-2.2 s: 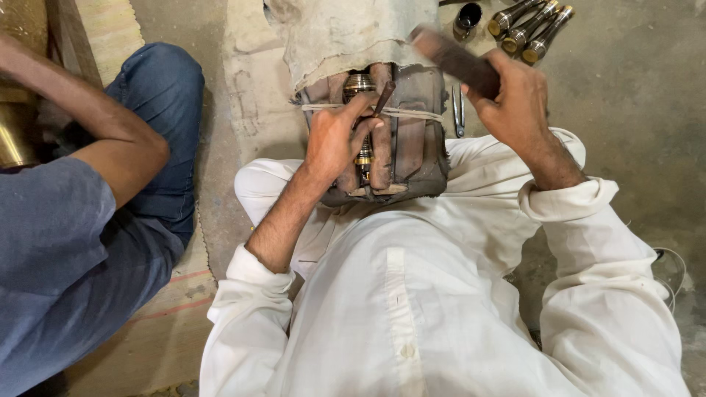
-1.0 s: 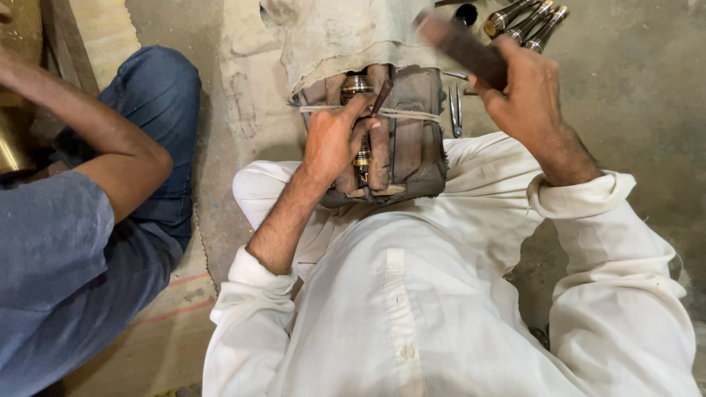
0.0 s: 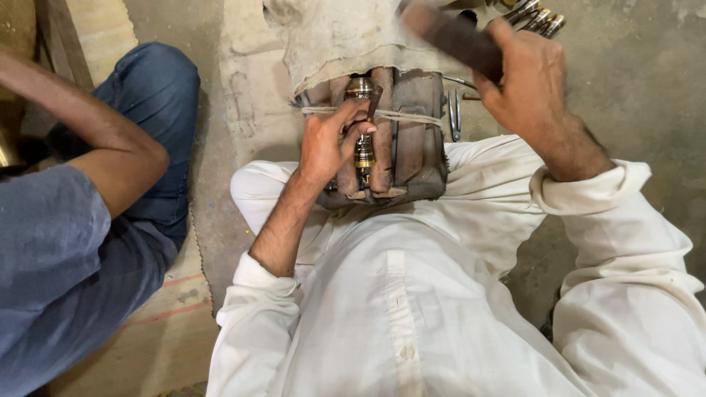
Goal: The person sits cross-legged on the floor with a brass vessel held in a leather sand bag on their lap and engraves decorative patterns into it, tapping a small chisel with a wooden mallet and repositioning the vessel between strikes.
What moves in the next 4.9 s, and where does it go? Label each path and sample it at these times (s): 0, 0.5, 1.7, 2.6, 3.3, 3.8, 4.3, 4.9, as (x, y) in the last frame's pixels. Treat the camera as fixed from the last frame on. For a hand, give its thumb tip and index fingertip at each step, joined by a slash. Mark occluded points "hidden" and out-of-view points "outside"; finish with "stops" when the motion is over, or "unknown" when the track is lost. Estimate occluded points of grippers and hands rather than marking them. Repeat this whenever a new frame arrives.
dark wooden mallet stick: (477, 50) (464, 38) (382, 69) (455, 145) (431, 150) (441, 148) (460, 116) (475, 93)
small metal chisel: (373, 105) (367, 109) (305, 149) (309, 91) (329, 109) (360, 107) (382, 110) (385, 109)
left hand: (373, 124)/(366, 99) (364, 128)/(359, 106) (324, 142)/(325, 140) (316, 89)/(315, 79) (344, 125)/(334, 102) (372, 126)/(365, 113) (378, 136)/(375, 107) (381, 135)/(378, 109)
right hand: (481, 74)/(490, 55) (472, 60)/(482, 37) (368, 100)/(379, 84) (430, 154)/(433, 150) (415, 163)/(416, 155) (428, 164)/(421, 152) (448, 145)/(448, 119) (476, 107)/(476, 82)

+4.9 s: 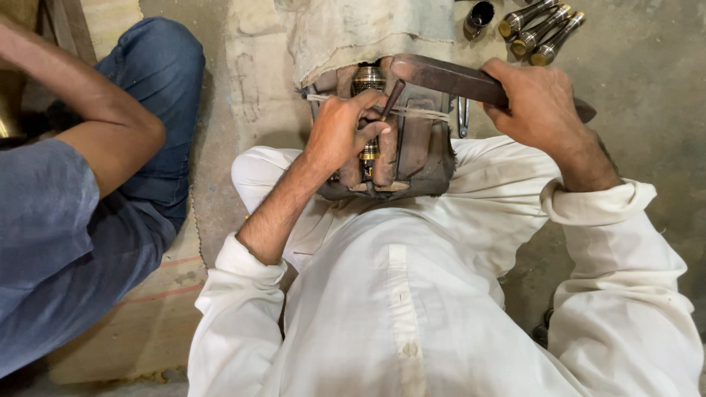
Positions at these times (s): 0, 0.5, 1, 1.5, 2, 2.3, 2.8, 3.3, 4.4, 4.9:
dark wooden mallet stick: (485, 88) (485, 81) (486, 59) (476, 56) (486, 70) (486, 57) (483, 70) (472, 72) (494, 58) (498, 57)
small metal chisel: (392, 100) (389, 101) (387, 101) (383, 102) (379, 102) (377, 106) (360, 106) (389, 98) stops
left hand: (386, 128)/(385, 100) (384, 129)/(382, 103) (384, 128)/(382, 102) (384, 128)/(377, 101) (379, 127)/(371, 103) (379, 127)/(375, 104) (372, 122)/(364, 103) (388, 123)/(383, 95) (385, 122)/(385, 97) (384, 120)/(382, 92)
right hand: (485, 103)/(488, 77) (486, 95)/(489, 72) (482, 91)/(490, 70) (485, 82)/(488, 53) (481, 84)/(478, 54) (483, 74)/(480, 45) (481, 87)/(473, 59) (457, 95)/(477, 77) (488, 87)/(500, 69) (495, 86)/(505, 60)

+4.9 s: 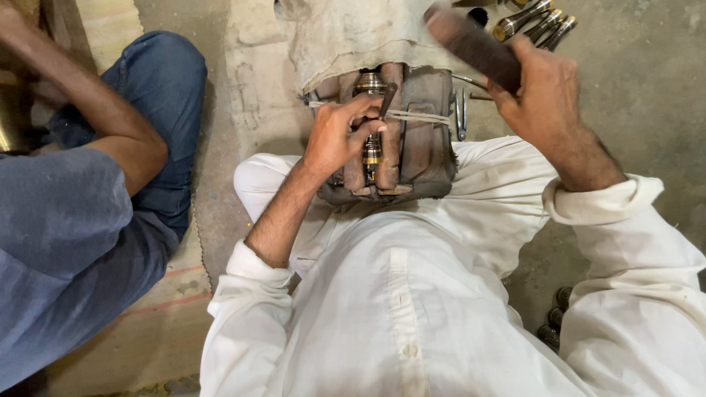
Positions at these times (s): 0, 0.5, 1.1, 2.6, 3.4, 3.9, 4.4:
dark wooden mallet stick: (493, 61) (477, 88) (477, 63) (485, 72) (481, 50) stops
small metal chisel: (387, 103) (373, 107) (376, 106) (389, 99) (383, 99) (374, 103) (345, 106)
left hand: (383, 125)/(380, 97) (374, 127)/(369, 104) (376, 128)/(370, 105) (389, 122)/(380, 97) (381, 120)/(375, 95) (373, 120)/(372, 97) (357, 115)/(350, 102)
right hand: (491, 89)/(500, 63) (468, 106)/(481, 86) (476, 78)/(479, 57) (479, 86)/(483, 62) (485, 76)/(494, 55) (490, 65)/(492, 43) (475, 63)/(474, 39)

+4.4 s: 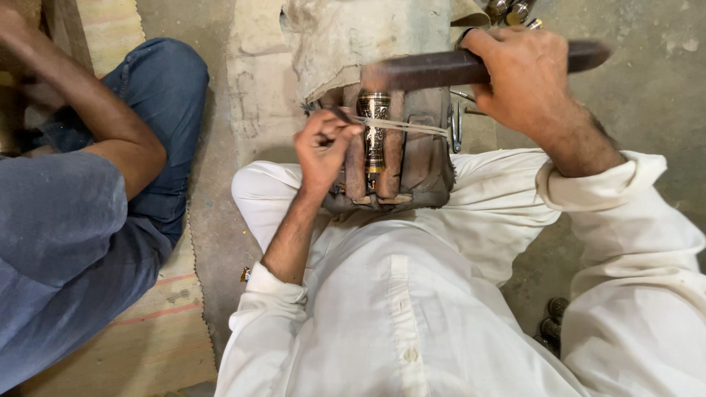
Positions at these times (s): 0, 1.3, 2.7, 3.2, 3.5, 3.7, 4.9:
dark wooden mallet stick: (481, 65) (457, 99) (472, 69) (476, 78) (460, 97) (464, 97) (484, 86)
small metal chisel: (343, 117) (388, 117) (378, 120) (351, 109) (388, 115) stops
left hand: (355, 126)/(349, 113) (386, 142)/(382, 115) (378, 141)/(374, 117) (365, 131)/(359, 113) (386, 138)/(380, 115) (387, 138)/(379, 112) (385, 136)/(381, 109)
right hand: (471, 80)/(470, 57) (441, 122)/(446, 103) (478, 95)/(478, 72) (469, 98)/(475, 74) (452, 119)/(469, 99) (452, 114)/(471, 100) (483, 102)/(488, 84)

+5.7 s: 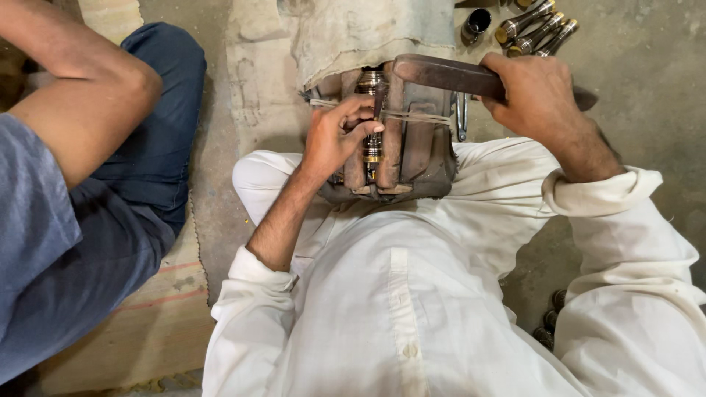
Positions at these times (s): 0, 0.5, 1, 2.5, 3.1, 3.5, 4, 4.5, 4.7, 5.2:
dark wooden mallet stick: (488, 82) (480, 59) (494, 55) (499, 67) (505, 73) (500, 58) (501, 53) (504, 48) (457, 74) (444, 141)
small metal chisel: (379, 104) (376, 103) (379, 105) (392, 98) (390, 99) (383, 98) (379, 103) (371, 108) (334, 115) (333, 130)
left hand: (378, 125)/(373, 100) (378, 124)/(372, 100) (379, 125)/(375, 101) (389, 119)/(385, 93) (387, 118)/(382, 92) (382, 119)/(377, 95) (377, 122)/(374, 99) (367, 117)/(364, 98) (356, 127)/(343, 115) (350, 138)/(338, 131)
right hand: (490, 98)/(488, 76) (481, 77)/(480, 55) (483, 67)/(478, 41) (496, 82)/(500, 62) (498, 82)/(504, 60) (499, 71)/(503, 50) (495, 63)/(494, 39) (495, 66)/(483, 44) (455, 92)/(464, 70) (425, 154)/(431, 154)

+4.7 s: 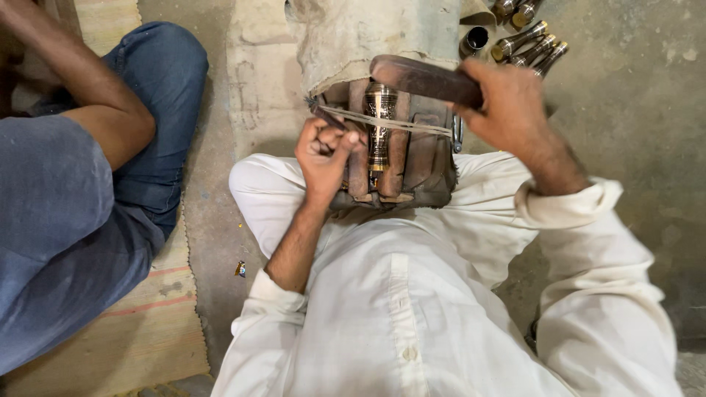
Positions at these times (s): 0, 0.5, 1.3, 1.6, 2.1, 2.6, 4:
dark wooden mallet stick: (455, 87) (438, 152) (422, 87) (385, 68) (412, 66) (456, 110) (487, 92)
small metal chisel: (332, 121) (331, 136) (325, 139) (322, 152) (337, 131) (390, 115) (387, 115)
left hand: (354, 134)/(341, 122) (348, 145)/(336, 137) (341, 154)/(333, 140) (338, 168)/(331, 154) (348, 152)/(342, 132) (386, 140)/(386, 113) (383, 141)/(381, 117)
right hand: (452, 105)/(462, 83) (420, 164)/(426, 164) (398, 112)/(411, 96) (360, 96)/(385, 82) (387, 91)/(391, 73) (445, 137)/(452, 117) (481, 100)/(482, 79)

